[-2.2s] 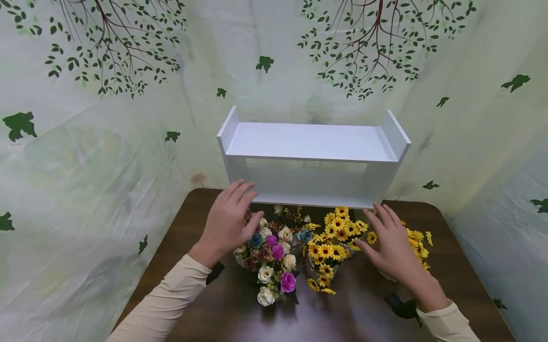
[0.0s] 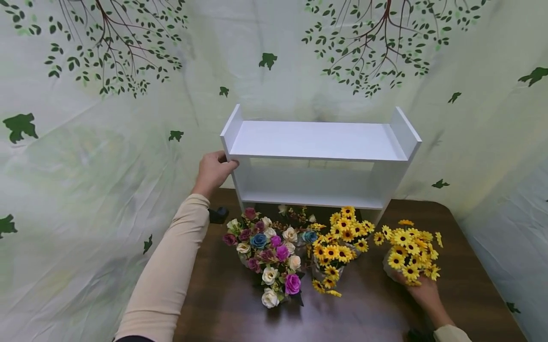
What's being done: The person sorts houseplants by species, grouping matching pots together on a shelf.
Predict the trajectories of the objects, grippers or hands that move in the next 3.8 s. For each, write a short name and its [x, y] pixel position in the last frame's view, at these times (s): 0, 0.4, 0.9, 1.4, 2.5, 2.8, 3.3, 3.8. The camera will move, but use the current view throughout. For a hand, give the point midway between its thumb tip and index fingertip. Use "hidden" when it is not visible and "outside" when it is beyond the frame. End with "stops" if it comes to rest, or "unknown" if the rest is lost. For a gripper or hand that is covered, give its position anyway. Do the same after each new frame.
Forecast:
white pot of light yellow sunflowers: [409, 255] [414, 252] [471, 221] hidden [338, 64] [292, 83] [266, 93] [256, 102]
right hand: [394, 276] [399, 261] [447, 223] unknown

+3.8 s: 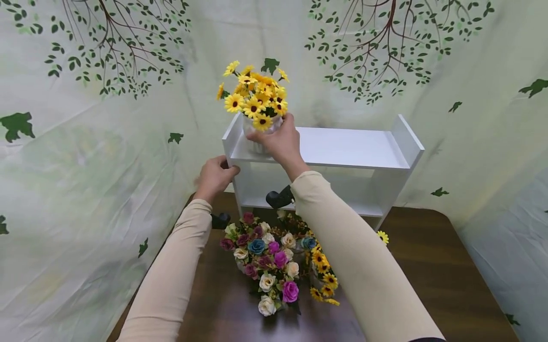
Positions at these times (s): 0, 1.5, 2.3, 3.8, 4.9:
white pot of sunflowers with twine: [322, 274] [322, 274] [322, 274] [328, 268] [351, 264]
right hand: [256, 124] [258, 134] [382, 217] [320, 273] [353, 268]

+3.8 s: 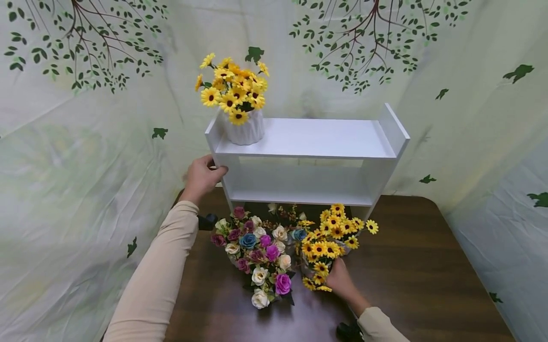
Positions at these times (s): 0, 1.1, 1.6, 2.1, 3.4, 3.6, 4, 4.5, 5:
white pot of sunflowers with twine: [319, 259] [340, 255] [369, 225] [419, 172] [384, 73] [376, 69] [332, 78] [308, 83] [301, 97]
right hand: [311, 265] [343, 258] unknown

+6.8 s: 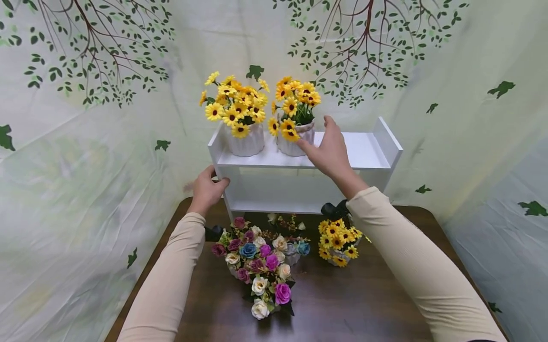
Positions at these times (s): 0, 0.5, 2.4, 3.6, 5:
right hand: [304, 128] [341, 185] unknown

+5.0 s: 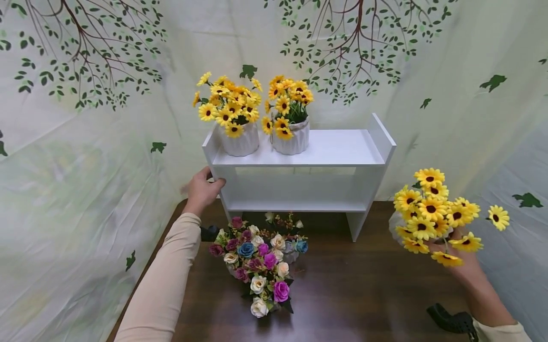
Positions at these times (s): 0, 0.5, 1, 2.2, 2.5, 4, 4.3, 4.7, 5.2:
white pot of sunflowers with one protruding bloom: hidden hidden [444, 133] [355, 98] [347, 101] [338, 111] stops

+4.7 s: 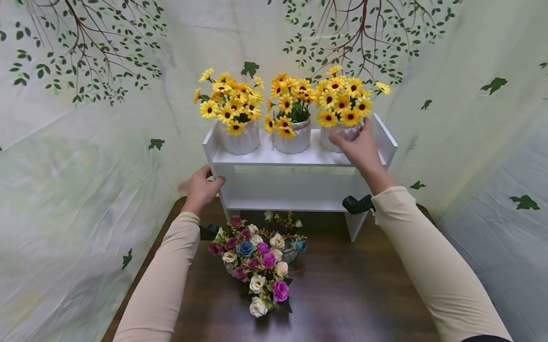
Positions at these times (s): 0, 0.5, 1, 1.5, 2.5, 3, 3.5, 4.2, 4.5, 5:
pot of magenta and cream roses: [267, 279] [267, 279] [267, 279] [267, 279] [268, 280] [296, 276] [344, 228] [308, 190] [298, 189] [280, 184]
right hand: [339, 123] [340, 151] [311, 234] [284, 283] [261, 288] [291, 288] [336, 239] [303, 205] [292, 202] [271, 187]

